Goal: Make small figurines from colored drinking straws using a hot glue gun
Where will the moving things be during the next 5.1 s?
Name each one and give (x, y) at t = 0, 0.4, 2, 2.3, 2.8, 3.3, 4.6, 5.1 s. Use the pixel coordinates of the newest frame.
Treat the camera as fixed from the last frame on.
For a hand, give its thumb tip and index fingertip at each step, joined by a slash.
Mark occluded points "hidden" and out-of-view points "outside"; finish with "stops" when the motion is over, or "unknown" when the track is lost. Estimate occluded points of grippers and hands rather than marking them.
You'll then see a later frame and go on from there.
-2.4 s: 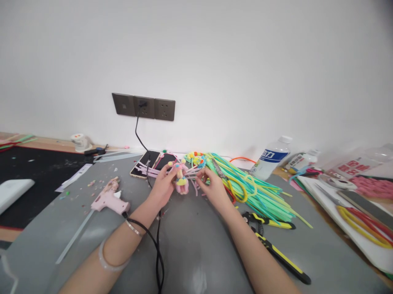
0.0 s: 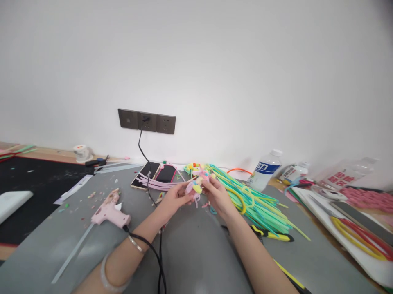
pink pipe-cleaner figurine: (196, 185) (191, 149) (181, 155) (180, 156) stops
blue and yellow pipe-cleaner figurine: (195, 169) (195, 169) (195, 169) (195, 169) (195, 169) (192, 168) (191, 161) (196, 152)
right hand: (202, 179)/(200, 179) (192, 148)/(193, 147) (182, 154)/(181, 153) (181, 154)/(181, 152) (179, 158)/(179, 156) (192, 166)/(192, 165) (192, 160)/(192, 156) (197, 152)/(192, 147)

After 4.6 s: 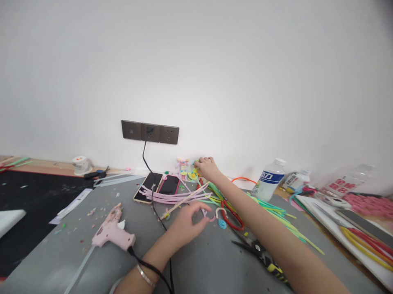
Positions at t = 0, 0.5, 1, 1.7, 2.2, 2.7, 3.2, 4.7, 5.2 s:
blue and yellow pipe-cleaner figurine: (195, 171) (200, 163) (198, 184) (202, 166) (194, 170) stops
pale peach pipe cleaner: (186, 199) (186, 199) (186, 199) (186, 199) (186, 199) (186, 199) (186, 199) (207, 200) (208, 198)
left hand: (207, 221)/(211, 213) (190, 214)/(193, 201) (198, 213)/(204, 197) (192, 212)/(193, 196) (192, 210)/(194, 197) (192, 211)/(195, 197) (190, 209)/(194, 196) (186, 201)/(194, 194) (191, 212)/(196, 210)
right hand: (195, 170)/(196, 166) (201, 162)/(196, 157) (205, 191)/(203, 173) (203, 164)/(203, 155) (194, 164)/(194, 161) unknown

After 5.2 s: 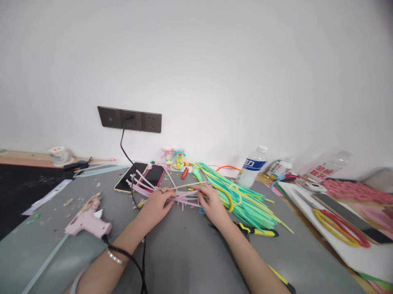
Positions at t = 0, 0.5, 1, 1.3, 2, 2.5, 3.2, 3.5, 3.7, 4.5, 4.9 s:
pale peach pipe cleaner: (185, 186) (185, 186) (188, 188) (185, 190) (191, 181) (194, 178) (189, 174) (193, 174) (198, 173) (205, 173) (206, 176)
left hand: (172, 200)/(177, 199) (171, 200)/(177, 200) (165, 197)/(174, 192) (164, 194)/(171, 192) (176, 195)/(179, 199) (179, 194)/(183, 208) (186, 202)/(186, 214) (185, 196)/(184, 208) (184, 195)/(179, 206) (184, 199)/(179, 206) (181, 192)/(176, 201)
right hand: (197, 192)/(190, 190) (197, 197)/(188, 192) (212, 187)/(204, 180) (207, 188)/(200, 182) (190, 180)/(183, 190) (185, 183)/(183, 191) (182, 187)/(178, 191) (181, 188)/(181, 191) (182, 188)/(183, 189) (183, 188)/(183, 188) (185, 185)/(185, 187)

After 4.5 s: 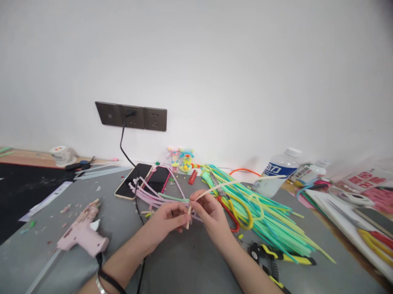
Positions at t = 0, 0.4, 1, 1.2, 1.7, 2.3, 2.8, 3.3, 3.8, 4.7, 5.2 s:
pale peach pipe cleaner: (221, 185) (222, 189) (193, 189) (181, 190) stops
bunch of yellow pipe cleaners: hidden hidden hidden hidden (245, 195) (261, 174) (208, 184) (190, 204) (181, 179) (205, 198) (199, 191)
left hand: (193, 214)/(187, 221) (189, 206)/(183, 215) (150, 182)/(153, 182) (161, 183)/(160, 186) (169, 189)/(168, 191) (170, 189)/(169, 192) (181, 194)/(179, 192) (187, 202)/(186, 204) (158, 183)/(159, 184) (176, 192)/(177, 193) (168, 186)/(166, 183)
right hand: (192, 200)/(192, 200) (194, 197)/(194, 198) (196, 191)/(187, 196) (200, 190)/(192, 198) (238, 189)/(230, 185) (258, 174)/(252, 177) (216, 188)/(213, 191) (203, 201)/(194, 198) (236, 185)/(232, 177) (208, 192)/(208, 199) (210, 189)/(208, 192)

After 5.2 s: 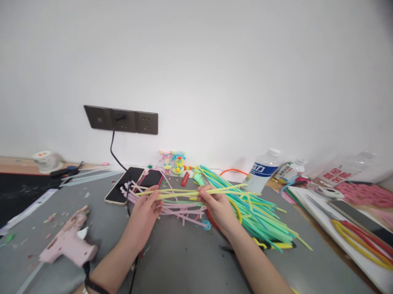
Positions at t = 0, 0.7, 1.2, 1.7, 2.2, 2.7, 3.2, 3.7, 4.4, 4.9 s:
bunch of yellow pipe cleaners: (190, 193) (193, 201) (193, 200) (206, 200) (198, 201) (191, 205) (195, 202) (197, 204) (202, 200) (203, 201)
left hand: (160, 189)/(158, 187) (174, 201)/(174, 198) (176, 203)/(182, 206) (176, 199)/(182, 200) (185, 211)/(190, 217) (182, 205)/(187, 213) (187, 213)/(192, 225) (189, 220)/(189, 235) (190, 225)/(191, 240) (193, 230)/(194, 247)
right hand: (200, 190)/(199, 193) (196, 192)/(194, 196) (198, 189)/(194, 194) (213, 183)/(207, 189) (200, 190)/(191, 197) (189, 198)/(183, 202) (193, 194)/(189, 196) (200, 189)/(195, 190) (204, 188)/(199, 188) (203, 189)/(199, 189)

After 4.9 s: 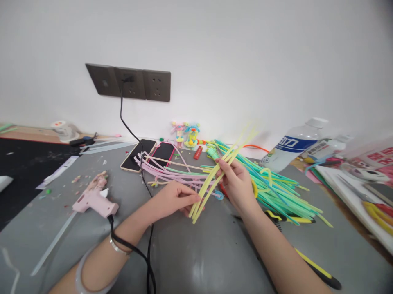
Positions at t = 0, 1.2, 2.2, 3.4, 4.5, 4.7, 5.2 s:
bunch of yellow pipe cleaners: (218, 171) (211, 175) (201, 179) (191, 179) (199, 181) (198, 182) (197, 184)
left hand: (206, 198)/(207, 211) (204, 197)/(203, 206) (203, 190)/(200, 202) (192, 174)/(185, 192) (204, 186)/(204, 198) (204, 185)/(206, 198) (208, 186)/(202, 205)
right hand: (219, 160)/(214, 161) (211, 165)/(204, 160) (196, 180)/(195, 179) (197, 181)/(188, 184) (213, 168)/(209, 172) (210, 171)/(206, 172) (204, 177)/(201, 176)

